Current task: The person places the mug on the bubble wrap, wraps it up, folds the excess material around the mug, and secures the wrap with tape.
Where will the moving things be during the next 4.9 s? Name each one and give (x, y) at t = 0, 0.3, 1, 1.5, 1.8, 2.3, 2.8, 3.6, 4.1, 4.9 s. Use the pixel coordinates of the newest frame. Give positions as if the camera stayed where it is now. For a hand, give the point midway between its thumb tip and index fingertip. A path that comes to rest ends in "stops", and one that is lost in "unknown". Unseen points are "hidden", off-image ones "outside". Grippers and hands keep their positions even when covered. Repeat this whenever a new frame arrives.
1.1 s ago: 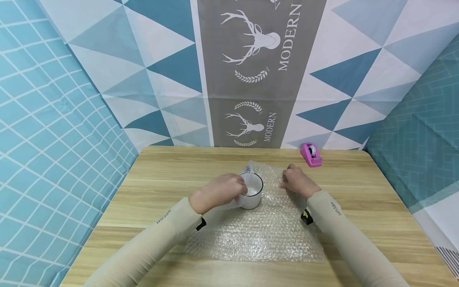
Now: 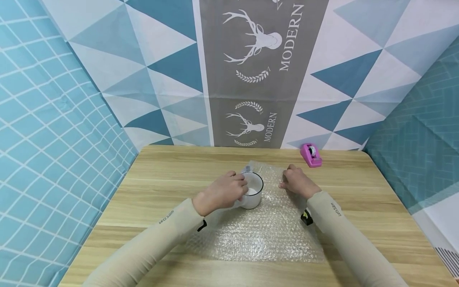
right hand: (279, 185) (279, 184) (283, 179) (291, 176) (295, 174) (297, 177) (296, 178) (294, 175) (293, 176) (290, 170)

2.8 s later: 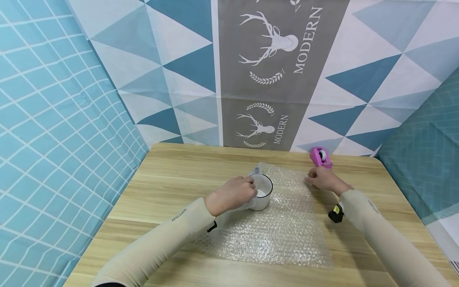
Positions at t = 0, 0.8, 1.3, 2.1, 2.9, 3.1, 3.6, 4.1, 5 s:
right hand: (305, 182) (303, 178) (304, 179) (301, 173) (279, 176) (274, 178) (267, 183) (266, 185) (266, 190)

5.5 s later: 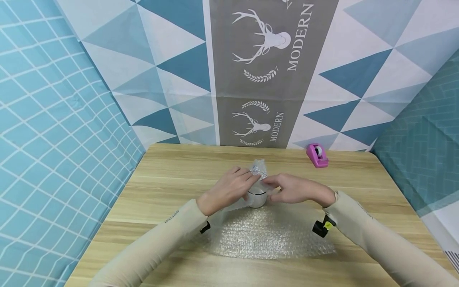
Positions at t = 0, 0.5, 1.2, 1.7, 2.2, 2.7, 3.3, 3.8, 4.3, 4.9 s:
clear bubble wrap sheet: (263, 221) (263, 220) (263, 218) (263, 218) (264, 218) (264, 218) (263, 218) (261, 217) (254, 216) (244, 209)
left hand: (249, 190) (246, 197) stops
right hand: (262, 191) (260, 194) (287, 193) (305, 204) (318, 216) (320, 227) (316, 235) (312, 232) (303, 212) (280, 184)

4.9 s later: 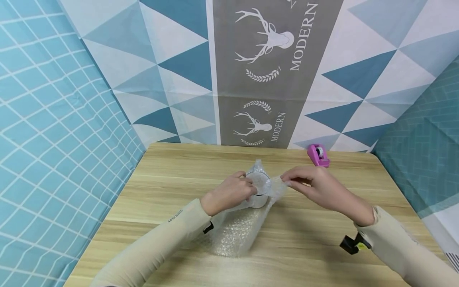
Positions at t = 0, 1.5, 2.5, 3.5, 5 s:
left hand: (246, 198) (245, 196) (248, 188) (244, 181) (217, 253)
right hand: (283, 185) (261, 177) (263, 192) stops

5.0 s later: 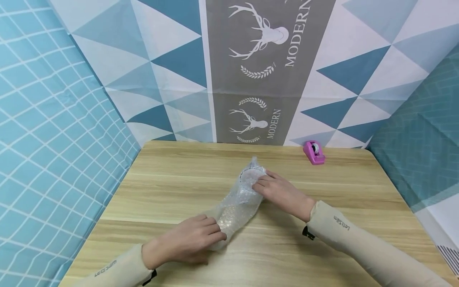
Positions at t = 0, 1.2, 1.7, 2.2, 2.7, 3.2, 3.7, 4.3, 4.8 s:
clear bubble wrap sheet: (239, 203) (246, 192) (248, 187) (250, 189) (249, 187) (251, 186) (254, 186) stops
left hand: (212, 251) (221, 193) (233, 178) (240, 179) (238, 199) (245, 196) (248, 194) (248, 194) (252, 194)

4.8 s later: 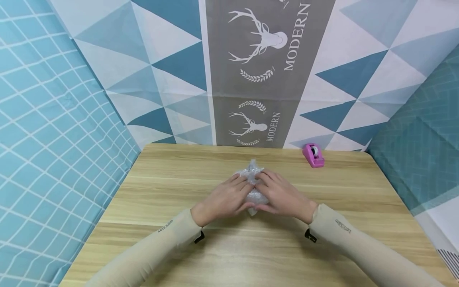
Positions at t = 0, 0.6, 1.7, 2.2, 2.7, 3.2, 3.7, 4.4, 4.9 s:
right hand: (250, 198) (249, 196) (257, 185) (267, 174) (313, 152) (330, 156) (319, 159) stops

